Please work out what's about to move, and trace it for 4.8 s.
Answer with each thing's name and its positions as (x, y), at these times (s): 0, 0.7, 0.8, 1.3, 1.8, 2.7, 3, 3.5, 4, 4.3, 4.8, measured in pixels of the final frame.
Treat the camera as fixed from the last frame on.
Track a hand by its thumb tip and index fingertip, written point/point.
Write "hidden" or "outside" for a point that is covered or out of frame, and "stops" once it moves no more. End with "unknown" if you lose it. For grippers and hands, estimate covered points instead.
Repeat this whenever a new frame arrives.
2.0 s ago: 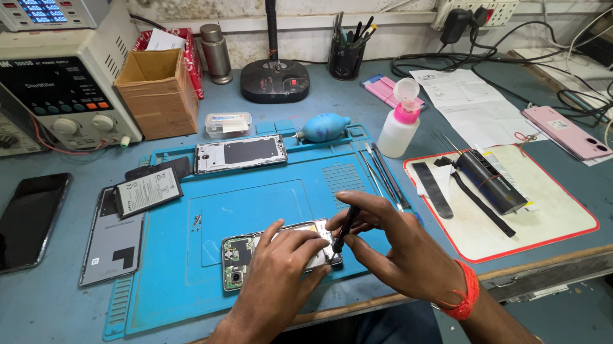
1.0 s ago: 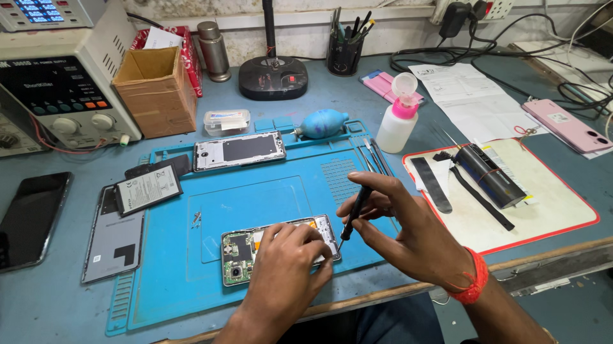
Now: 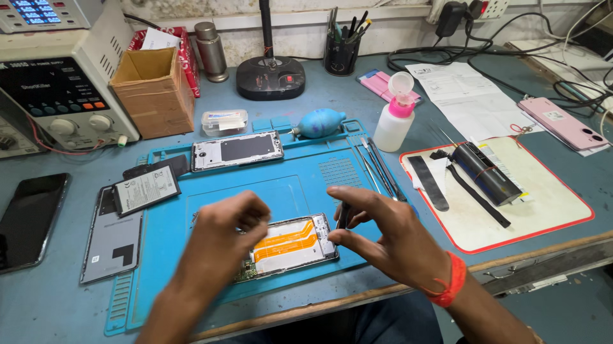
left hand: (266, 226)/(263, 217) (188, 219)/(191, 207) (187, 218)/(191, 204) (311, 281)/(306, 219) (301, 272)/(308, 223) stops
right hand: (332, 240)/(331, 188) (330, 243)/(327, 195) (331, 232)/(333, 186) (335, 241)/(332, 189) (340, 233)/(336, 184) (339, 244)/(332, 200) (338, 240)/(336, 188) stops

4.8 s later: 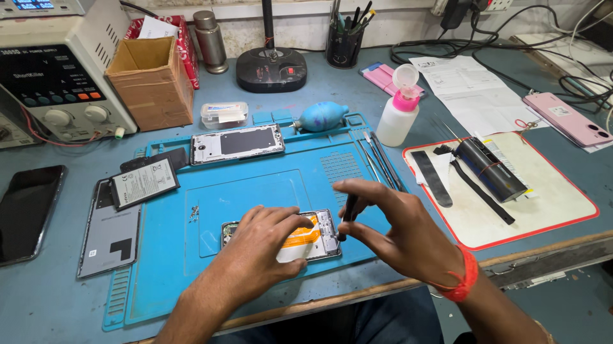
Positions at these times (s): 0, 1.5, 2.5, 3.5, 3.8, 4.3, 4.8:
black precision screwdriver: (349, 211) (348, 216) (359, 212) (386, 187) (386, 185) (374, 186) (371, 187)
left hand: (302, 265)/(308, 222) (327, 266)/(327, 239) (334, 257)/(334, 248) (328, 255)/(322, 245) (326, 249)/(319, 238) (185, 214)/(176, 215) (192, 212)/(186, 201)
right hand: (342, 233)/(336, 183) (354, 236)/(339, 183) (358, 225)/(355, 172) (386, 200)/(390, 146) (386, 197)/(394, 143) (373, 198)/(380, 144) (369, 197)/(377, 145)

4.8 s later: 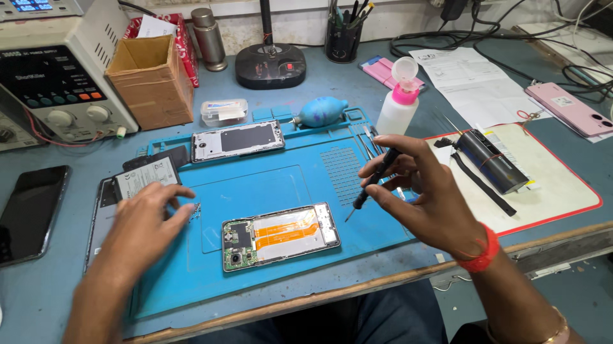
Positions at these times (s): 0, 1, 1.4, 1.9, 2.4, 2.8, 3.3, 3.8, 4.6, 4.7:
black precision screwdriver: (373, 182) (355, 194) (350, 195) stops
left hand: (195, 210)/(189, 199) (299, 269)/(302, 211) (300, 269)/(305, 214) stops
right hand: (371, 192)/(378, 139) (350, 205)/(356, 156) (337, 216)/(347, 161) (334, 218)/(338, 164) (337, 211)/(342, 158) (341, 211)/(334, 162) (342, 209)/(337, 159) (337, 212)/(340, 156) (342, 217)/(337, 165) (348, 212)/(341, 159)

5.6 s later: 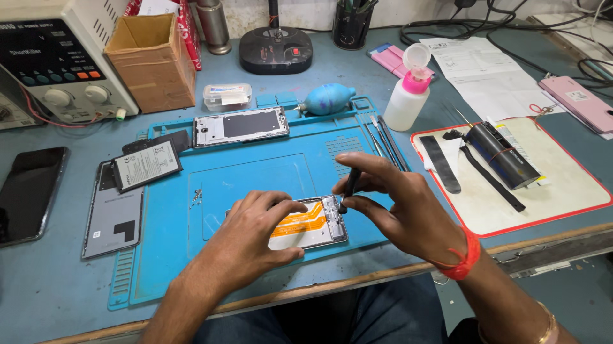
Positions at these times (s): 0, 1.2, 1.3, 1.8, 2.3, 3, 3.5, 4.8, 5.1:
black precision screwdriver: (350, 188) (352, 184) (350, 185) (346, 190) (348, 183) (351, 182) (366, 170) (353, 175) (352, 178)
left hand: (299, 259)/(304, 207) (300, 258)/(305, 206) (300, 258)/(305, 205) (297, 258)/(303, 205) (315, 241)/(312, 209) (337, 226)/(334, 218) (330, 220)/(328, 219) (242, 202)/(235, 194) (207, 206)/(202, 200)
right hand: (345, 207)/(340, 156) (338, 204)/(345, 147) (342, 206)/(342, 151) (347, 207)/(340, 153) (344, 201)/(344, 145) (348, 198)/(347, 146) (362, 184)/(374, 129) (347, 189)/(359, 136) (343, 193)/(355, 139)

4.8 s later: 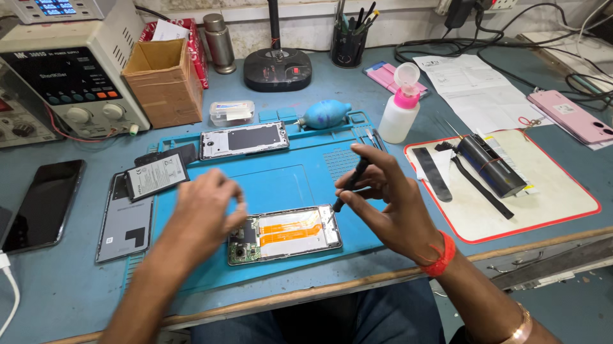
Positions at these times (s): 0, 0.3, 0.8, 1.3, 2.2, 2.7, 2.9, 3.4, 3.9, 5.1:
black precision screwdriver: (350, 184) (349, 187) (350, 188) (341, 192) (342, 190) (338, 191) (336, 192) (336, 192) (338, 191) (340, 188)
left hand: (245, 212)/(238, 204) (212, 216)/(207, 210) (213, 219)/(206, 214) (225, 213)/(222, 202) (279, 270)/(285, 211) (279, 269)/(286, 213) (280, 270)/(286, 213) (280, 270)/(286, 214) (285, 270)/(286, 215) (278, 269)/(286, 215)
right hand: (344, 198)/(355, 148) (341, 202)/(351, 151) (344, 203)/(354, 151) (330, 214)/(336, 159) (330, 203)/(336, 155) (329, 207)/(328, 157) (332, 208)/(328, 161) (329, 212)/(331, 160) (330, 213)/(331, 160) (332, 212)/(333, 155)

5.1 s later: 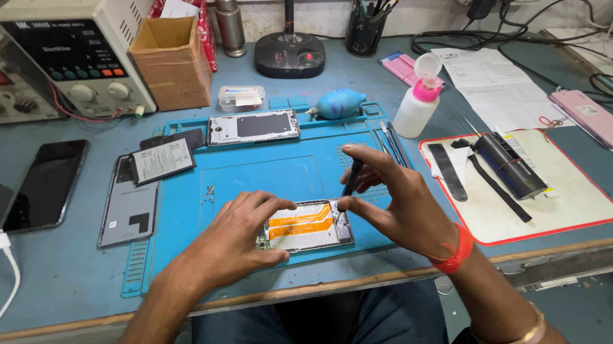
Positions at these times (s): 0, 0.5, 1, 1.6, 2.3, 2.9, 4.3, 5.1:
black precision screwdriver: (351, 182) (349, 184) (347, 185) (352, 180) (362, 162) (355, 168) (345, 163) (344, 167)
left hand: (283, 261)/(292, 206) (291, 235)/(294, 209) (325, 229)/(334, 214) (330, 229)/(332, 223) (237, 203)/(234, 198) (220, 211)/(213, 208) (288, 266)/(298, 203) (289, 264)/(298, 202)
right hand: (341, 206)/(346, 147) (337, 202)/(345, 148) (337, 203)/(344, 148) (342, 197)/(354, 143) (352, 174)/(379, 127) (345, 181)/(367, 135) (331, 182)/(349, 129) (333, 179)/(342, 133)

